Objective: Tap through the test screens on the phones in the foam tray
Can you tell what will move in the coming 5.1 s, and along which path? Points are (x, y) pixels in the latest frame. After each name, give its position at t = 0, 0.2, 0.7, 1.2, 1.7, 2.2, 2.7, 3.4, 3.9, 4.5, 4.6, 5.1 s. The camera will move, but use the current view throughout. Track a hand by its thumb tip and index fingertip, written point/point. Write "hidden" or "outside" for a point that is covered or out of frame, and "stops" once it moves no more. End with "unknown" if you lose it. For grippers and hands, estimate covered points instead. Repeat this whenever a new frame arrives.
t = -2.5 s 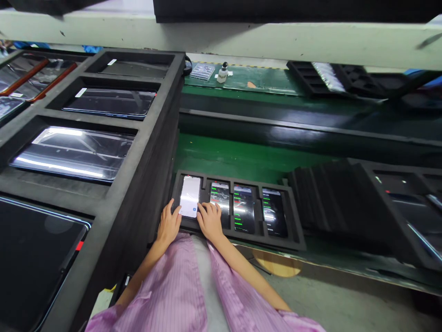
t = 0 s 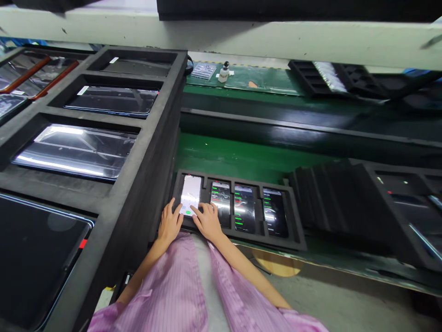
right hand: (193, 215)/(190, 207) (191, 216)/(188, 207) (192, 214)/(189, 204) (197, 213)/(194, 211) (197, 213)/(194, 209) (205, 213)/(199, 209) (215, 213)/(209, 211) (214, 214)/(209, 210) (194, 204)/(191, 199) (200, 193)/(198, 187) (199, 191)/(198, 184) (199, 190)/(197, 183)

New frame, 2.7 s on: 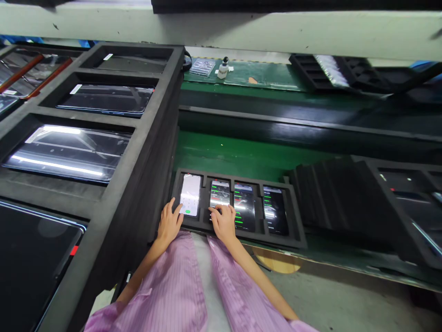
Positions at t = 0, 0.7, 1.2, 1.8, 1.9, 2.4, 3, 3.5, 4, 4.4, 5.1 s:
right hand: (214, 213)/(209, 210) (214, 213)/(208, 209) (193, 204)/(190, 199) (199, 192)/(198, 186) (198, 190)/(197, 183) (198, 189)/(196, 182) (221, 212)/(218, 205) (206, 206)/(202, 201) (195, 188)/(194, 179) (194, 189)/(192, 182) (213, 206)/(209, 199)

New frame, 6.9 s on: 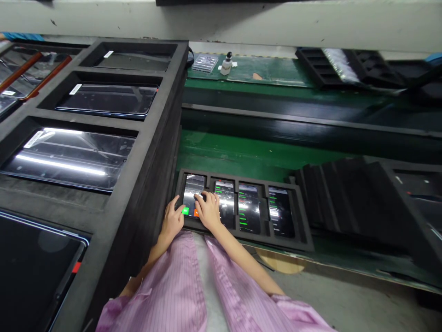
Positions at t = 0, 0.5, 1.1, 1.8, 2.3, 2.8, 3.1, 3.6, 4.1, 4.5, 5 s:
right hand: (197, 201)/(194, 196) (201, 200)/(198, 194) (197, 202)/(196, 195) (199, 203)/(199, 195) (201, 203)/(199, 196) (200, 204)/(198, 199) (200, 204)/(198, 199) (201, 208)/(196, 202) (201, 207)/(196, 201) (199, 209)/(194, 204) (211, 211)/(203, 203)

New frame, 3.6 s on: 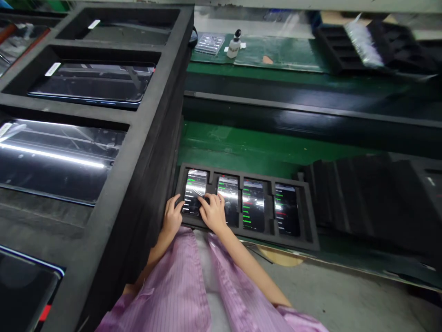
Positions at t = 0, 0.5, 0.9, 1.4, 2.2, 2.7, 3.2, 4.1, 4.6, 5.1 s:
left hand: (175, 208)/(186, 203) (173, 207)/(185, 199) (174, 208)/(185, 200) (174, 208)/(187, 203) (173, 208)/(187, 202) (179, 204)/(186, 199) (186, 202)/(187, 198) (213, 196)/(198, 182) (224, 197)/(207, 177) (214, 192)/(201, 176)
right hand: (202, 205)/(198, 199) (203, 205)/(198, 198) (201, 206)/(195, 201) (214, 208)/(204, 200) (230, 216)/(228, 206) (282, 235)/(275, 225) (295, 231)/(288, 221) (289, 217)/(299, 207) (288, 215)/(297, 205) (300, 219)/(305, 209)

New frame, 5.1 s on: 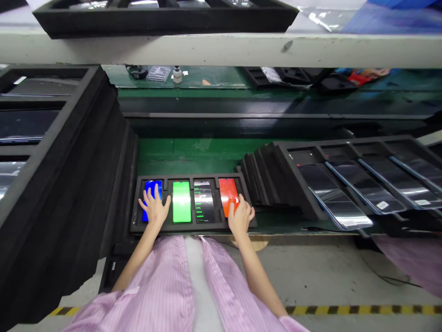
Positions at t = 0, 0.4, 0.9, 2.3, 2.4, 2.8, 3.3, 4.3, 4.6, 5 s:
left hand: (168, 197)/(155, 185) (175, 200)/(162, 187) (175, 201)/(162, 187) (145, 211)/(136, 196) (145, 211)/(137, 196) (147, 211)/(138, 197) (144, 215)/(138, 198) (144, 217)/(137, 198) unknown
right hand: (233, 204)/(239, 196) (234, 206)/(236, 197) (234, 206)/(236, 197) (240, 213)/(254, 204) (239, 213)/(253, 203) (239, 212)/(253, 203) (239, 211)/(252, 203) (241, 213)/(251, 203) stops

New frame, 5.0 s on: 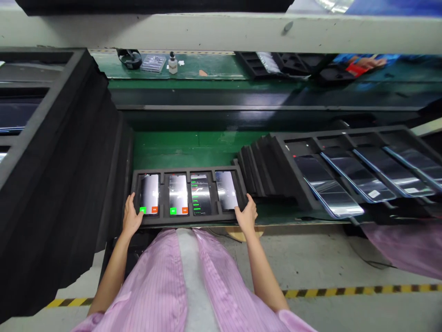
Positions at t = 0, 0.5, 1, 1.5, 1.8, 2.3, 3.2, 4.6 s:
right hand: (237, 206)/(247, 195) (187, 219)/(181, 211) (207, 215)/(201, 208) (227, 212)/(225, 205) (210, 209)/(207, 202) (184, 206)/(180, 202) (185, 207)/(179, 205) (235, 214)/(228, 209)

